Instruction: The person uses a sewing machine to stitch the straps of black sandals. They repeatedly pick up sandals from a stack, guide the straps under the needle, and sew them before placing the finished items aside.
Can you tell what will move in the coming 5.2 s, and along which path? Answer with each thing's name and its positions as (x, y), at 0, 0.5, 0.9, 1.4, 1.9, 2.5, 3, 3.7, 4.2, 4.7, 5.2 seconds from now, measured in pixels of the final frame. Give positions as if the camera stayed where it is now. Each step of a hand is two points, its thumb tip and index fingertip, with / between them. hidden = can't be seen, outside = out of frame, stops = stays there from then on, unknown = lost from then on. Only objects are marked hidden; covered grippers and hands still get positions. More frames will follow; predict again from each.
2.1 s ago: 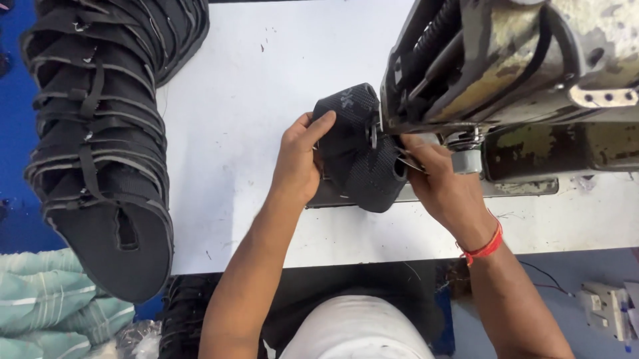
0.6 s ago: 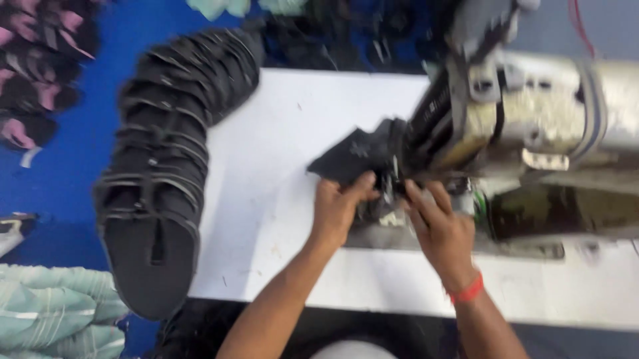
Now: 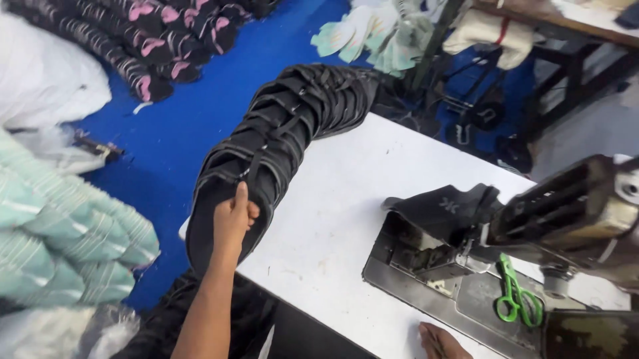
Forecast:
black sandal upper with strap: (215, 227) (216, 224) (187, 226) (152, 254) (193, 202) (429, 337) (473, 322) (472, 293) (476, 279) (468, 268) (472, 247)
small thread snips: hidden (428, 336) (418, 312) (397, 302) (490, 338) (469, 347) (493, 318) (520, 285) (526, 288) (534, 292) (536, 297)
left hand: (246, 186)/(255, 212) (248, 178)/(250, 202) (226, 185)/(229, 209) (217, 211)/(207, 218) (199, 206)/(171, 212) (444, 341)/(439, 331) (449, 289)/(439, 293) (464, 289)/(443, 279) (462, 269)/(448, 260) (466, 257)/(454, 239) (449, 265)/(445, 233)
right hand: (426, 330)/(428, 325) (418, 329)/(420, 321) (405, 305)/(406, 299) (378, 297)/(378, 288) (464, 327)/(467, 313) (445, 347)/(455, 329) outside/(520, 323) (484, 283)/(505, 274) (498, 270)/(494, 254) (504, 277)/(522, 266) (502, 272)/(506, 266)

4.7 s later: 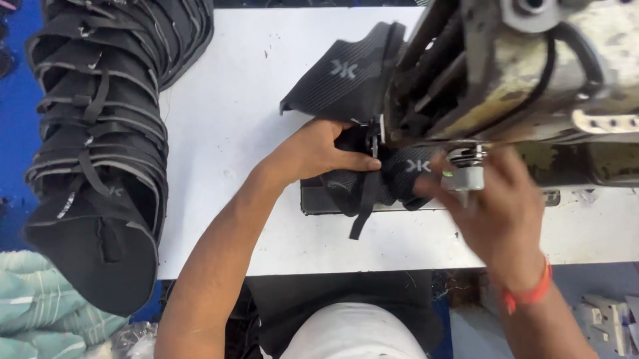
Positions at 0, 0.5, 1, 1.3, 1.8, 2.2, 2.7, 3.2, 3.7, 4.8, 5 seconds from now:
black sandal upper with strap: (384, 182) (364, 174) (377, 173) (377, 172) (380, 167) (369, 167) (364, 184) (360, 184) (373, 174) (356, 152) (354, 145)
small thread snips: (454, 184) (452, 199) (402, 276) (393, 276) (427, 259) (424, 190) (438, 168) (434, 174) hidden (404, 189) (403, 189)
left hand: (378, 171)/(367, 144) (356, 199)/(345, 156) (366, 200)/(363, 165) (362, 200)/(361, 163) (372, 197)/(360, 166) (372, 178)/(358, 152) (372, 162)/(359, 135) (373, 161)/(362, 131) (364, 137)/(361, 137) (365, 155)/(351, 136) (365, 153)/(350, 134)
right hand: (420, 180)/(435, 158) (411, 183)/(412, 174) (389, 237)/(382, 218) (384, 240)/(377, 221) (386, 235)/(388, 205) (407, 174)/(407, 155) (410, 161)/(408, 149) (412, 162)/(412, 159) (444, 136)/(443, 143) (405, 184)/(393, 145) (403, 187)/(392, 146)

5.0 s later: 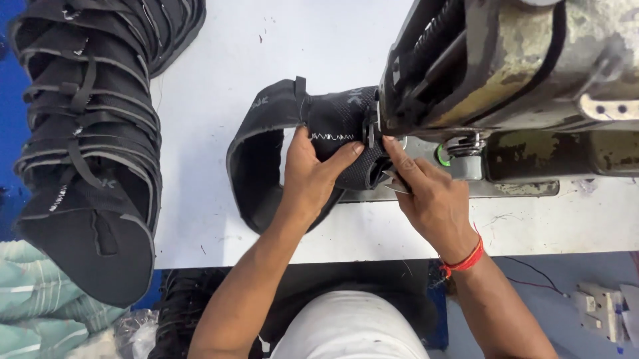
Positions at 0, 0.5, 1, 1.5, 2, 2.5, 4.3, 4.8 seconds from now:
black sandal upper with strap: (265, 160) (265, 160) (245, 182) (184, 196) (175, 142) hidden hidden hidden
black sandal upper with strap: (347, 138) (352, 149) (351, 155) (334, 144) (337, 152) (364, 167) (353, 178) (362, 197)
small thread snips: (397, 182) (401, 184) (424, 205) (315, 182) (349, 213) (391, 222) hidden hidden
left hand: (358, 145)/(344, 127) (309, 76)/(304, 87) (276, 125)/(242, 128) (269, 171)/(243, 199) (263, 155)/(215, 163) (341, 181)/(346, 164) (339, 115)/(322, 129) (370, 183)/(360, 146)
right hand: (398, 179)/(387, 138) (396, 183)/(388, 140) (397, 203)/(400, 152) (307, 190)/(337, 182) (316, 212)/(343, 195) (377, 222)/(386, 182) unknown

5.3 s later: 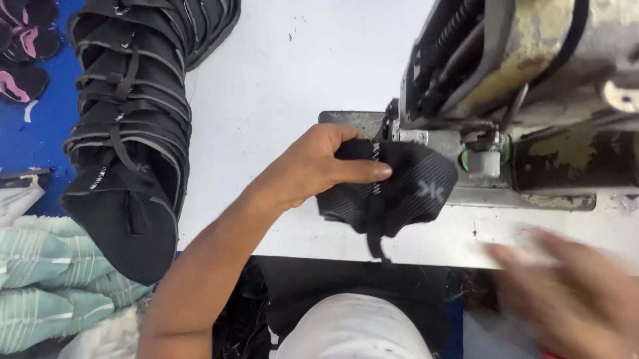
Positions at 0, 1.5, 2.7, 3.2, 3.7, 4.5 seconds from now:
black sandal upper with strap: (391, 187) (391, 190) (383, 169) (382, 168) (381, 160) (372, 158)
small thread snips: hidden (441, 225) hidden hidden (436, 209) (394, 219)
left hand: (387, 176)/(380, 166) (383, 185)/(386, 166) (378, 152)/(371, 158) (380, 157)/(373, 150) (373, 155)/(359, 124) (368, 188)/(366, 149)

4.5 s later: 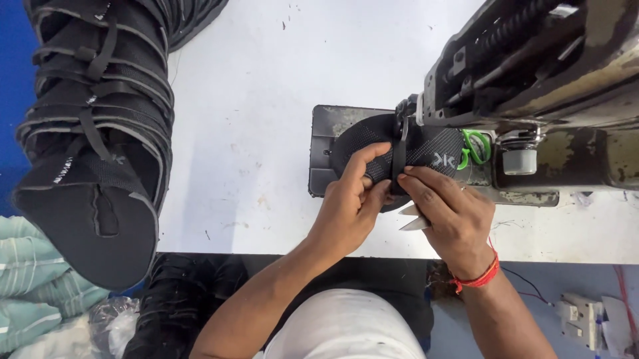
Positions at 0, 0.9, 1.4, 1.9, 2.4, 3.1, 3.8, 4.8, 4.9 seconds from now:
black sandal upper with strap: (401, 155) (397, 149) (386, 149) (389, 151) (386, 149) (380, 161) (380, 141) (378, 134) (378, 140)
small thread snips: (417, 217) (447, 200) (441, 162) (443, 166) (441, 164) (433, 168) (425, 172) (434, 175) (456, 182)
left hand: (386, 184)/(386, 144) (394, 174)/(381, 148) (394, 138)/(377, 119) (394, 141)/(381, 114) (397, 145)/(382, 119) (388, 111)/(365, 119) (392, 135)/(380, 118) (373, 97)/(371, 100) (366, 111)/(367, 109)
right hand: (409, 190)/(405, 174) (418, 176)/(426, 153) (425, 144)/(431, 132) (425, 145)/(432, 138) (426, 147)/(432, 140) (440, 126)/(443, 116) (423, 173)/(422, 132) (426, 174)/(433, 135) (432, 173)/(443, 141)

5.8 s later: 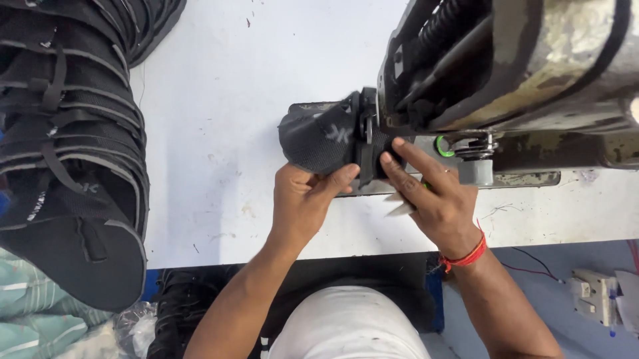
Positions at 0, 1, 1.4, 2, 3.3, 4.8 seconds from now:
black sandal upper with strap: (339, 138) (332, 103) stops
black sandal upper with strap: (78, 244) (78, 244) (78, 244) (79, 264) (405, 216) (396, 153)
small thread snips: (403, 204) (385, 227) (389, 224) (398, 228) (469, 188) (382, 238)
left hand: (354, 171)/(354, 170) outside/(370, 358) unknown
right hand: (386, 181)/(382, 157) (380, 219)/(376, 208) (375, 217)/(375, 209) (380, 219)/(384, 212) (429, 214)/(458, 183) (379, 216)/(371, 187)

